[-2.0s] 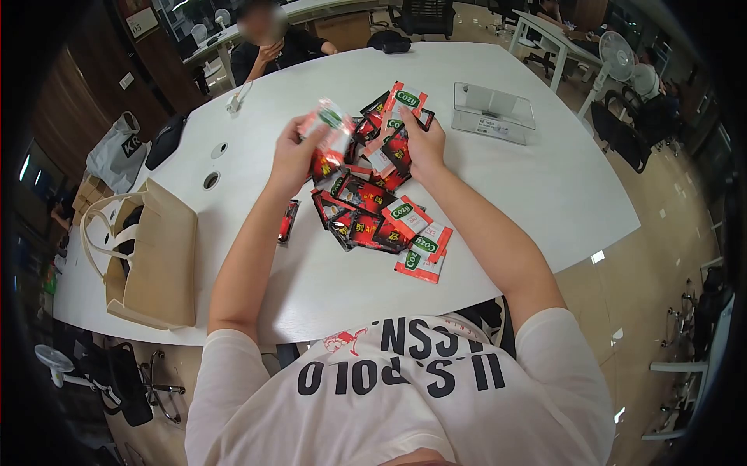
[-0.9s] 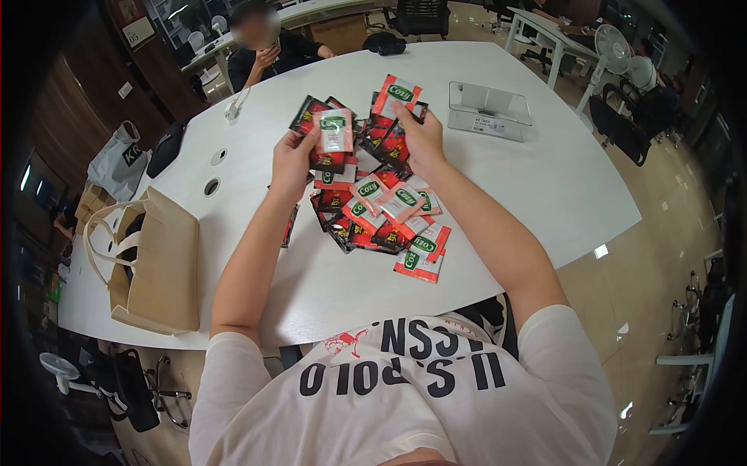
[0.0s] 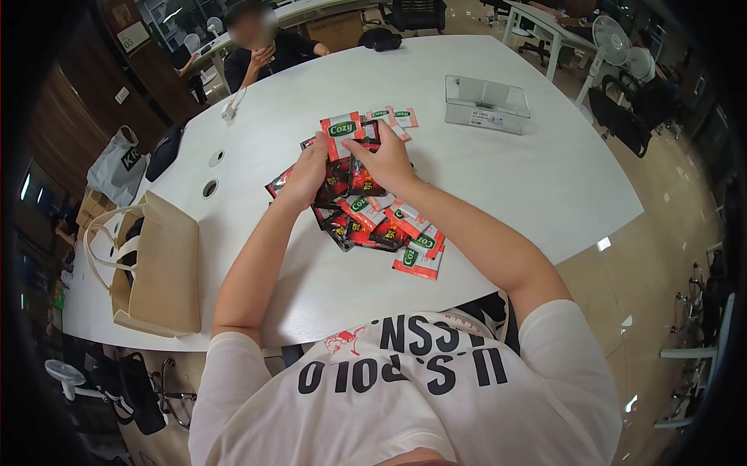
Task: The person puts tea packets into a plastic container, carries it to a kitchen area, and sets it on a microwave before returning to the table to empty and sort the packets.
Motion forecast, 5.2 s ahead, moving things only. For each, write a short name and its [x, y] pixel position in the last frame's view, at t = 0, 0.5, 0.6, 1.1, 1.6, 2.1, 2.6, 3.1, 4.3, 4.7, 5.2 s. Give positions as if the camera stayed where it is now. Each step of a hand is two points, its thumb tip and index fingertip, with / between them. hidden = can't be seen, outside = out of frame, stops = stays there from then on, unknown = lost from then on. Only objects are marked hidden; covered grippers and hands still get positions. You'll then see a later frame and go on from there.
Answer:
stack of red-black and Cozy tea packets: [338, 163] [341, 157] [336, 158] [281, 151] [293, 171] [318, 162] [307, 168] [304, 166] [309, 155] [308, 154] [316, 153]
left hand: [338, 139]/[346, 144] [358, 169]/[351, 149] [353, 165]/[348, 149] [287, 150]/[290, 144] [298, 168]/[300, 168] [324, 164]/[326, 160] [312, 167]/[314, 162] [308, 164]/[309, 157] [312, 150]/[315, 149] [310, 147]/[315, 150] [317, 147]/[324, 149]
right hand: [345, 144]/[360, 132] [353, 131]/[351, 122] [352, 130]/[348, 122] [373, 107]/[383, 92] [353, 150]/[363, 138] [338, 143]/[347, 126] [370, 116]/[362, 110] [352, 159]/[358, 140] [338, 136]/[338, 132] [340, 130]/[339, 123] [335, 131]/[336, 126]

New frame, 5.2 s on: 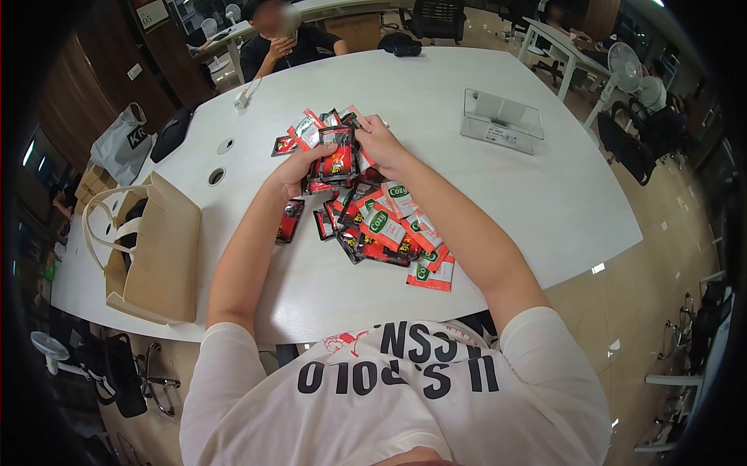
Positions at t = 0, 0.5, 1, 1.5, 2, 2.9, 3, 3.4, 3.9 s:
stack of red-black and Cozy tea packets: [333, 153] [336, 150] [331, 154] [335, 155] [339, 156] [234, 183] [239, 184] [218, 190] [216, 211]
small bunch of red-black tea packets: hidden hidden hidden hidden hidden [334, 122] [326, 127] [315, 164] [322, 164]
left hand: [336, 147]/[340, 149] [338, 143]/[342, 148] [330, 145]/[341, 150] [337, 144]/[345, 150] [342, 141]/[352, 151] [227, 175]/[246, 172] [234, 174]/[253, 173] [219, 181]/[229, 180] [220, 213]/[215, 214]
right hand: [354, 132]/[355, 127] [356, 131]/[350, 112] [350, 131]/[339, 121] [353, 126]/[340, 129] [360, 107]/[334, 129] [298, 167]/[302, 132] [296, 170]/[302, 141] [302, 179]/[303, 151] [317, 183]/[320, 153]

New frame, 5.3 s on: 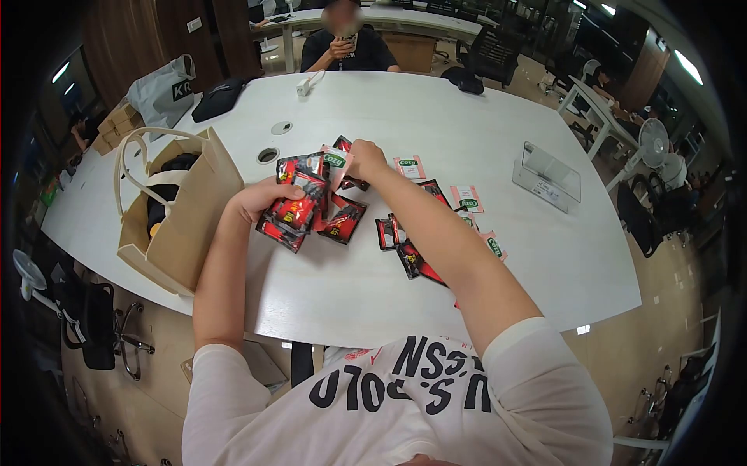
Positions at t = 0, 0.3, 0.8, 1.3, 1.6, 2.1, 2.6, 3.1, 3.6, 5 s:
pile of red, black and white tea packets: [420, 242] [420, 242] [420, 242] [420, 242] [441, 246] [415, 226] [413, 235] [415, 235] [412, 236] [402, 234]
stack of red-black and Cozy tea packets: [296, 200] [330, 213] [348, 220] [348, 202] [385, 212] [384, 206] [386, 208] [382, 200] [380, 197] [375, 188]
small bunch of red-black tea packets: [345, 163] [411, 151] [398, 163] [513, 263] [483, 274] [439, 227] [436, 203] [468, 188] [454, 152] [443, 162]
left hand: [301, 194]/[312, 189] [339, 215]/[336, 209] [358, 223]/[354, 211] [353, 196]/[358, 197] [392, 206]/[391, 199] [390, 197]/[397, 199] [388, 193]/[405, 198] [386, 188]/[391, 184] [385, 181]/[390, 181] [382, 187]/[380, 180]
right hand: [336, 176]/[356, 157] [391, 167]/[419, 159] [395, 183]/[411, 170] [498, 281]/[502, 246] [469, 296]/[490, 252] [425, 250]/[444, 207] [420, 226]/[441, 186] [451, 194]/[466, 181] [433, 169]/[455, 149] [426, 174]/[441, 157]

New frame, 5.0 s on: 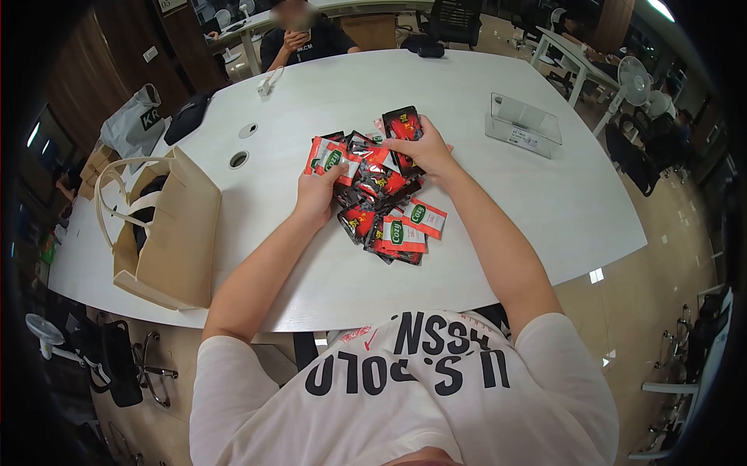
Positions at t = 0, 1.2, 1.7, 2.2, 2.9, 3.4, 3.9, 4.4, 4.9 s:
pile of red, black and white tea packets: [379, 207] [385, 214] [384, 216] [381, 217] [381, 216] [382, 215] [378, 199] [375, 176] [372, 179]
stack of red-black and Cozy tea packets: [338, 167] [338, 162] [333, 162] [333, 164] [339, 168] [343, 158] [355, 171] [351, 163] [351, 160]
small bunch of red-black tea packets: [402, 127] [400, 130] [390, 134] [374, 148] [371, 147] [351, 149] hidden hidden hidden
left hand: [345, 164]/[343, 158] [355, 169]/[352, 154] [351, 168]/[350, 154] [347, 163]/[348, 154] [338, 152]/[345, 151] [360, 168]/[351, 144] [352, 171]/[306, 147] [349, 170]/[308, 143] [343, 167]/[308, 145]
right hand: [385, 141]/[401, 122] [380, 138]/[398, 128] [376, 145]/[388, 132] [362, 163]/[372, 139] [358, 167]/[379, 130] [360, 149]/[360, 125] [403, 268]/[397, 197] [407, 219]/[401, 178] [415, 209]/[411, 173]

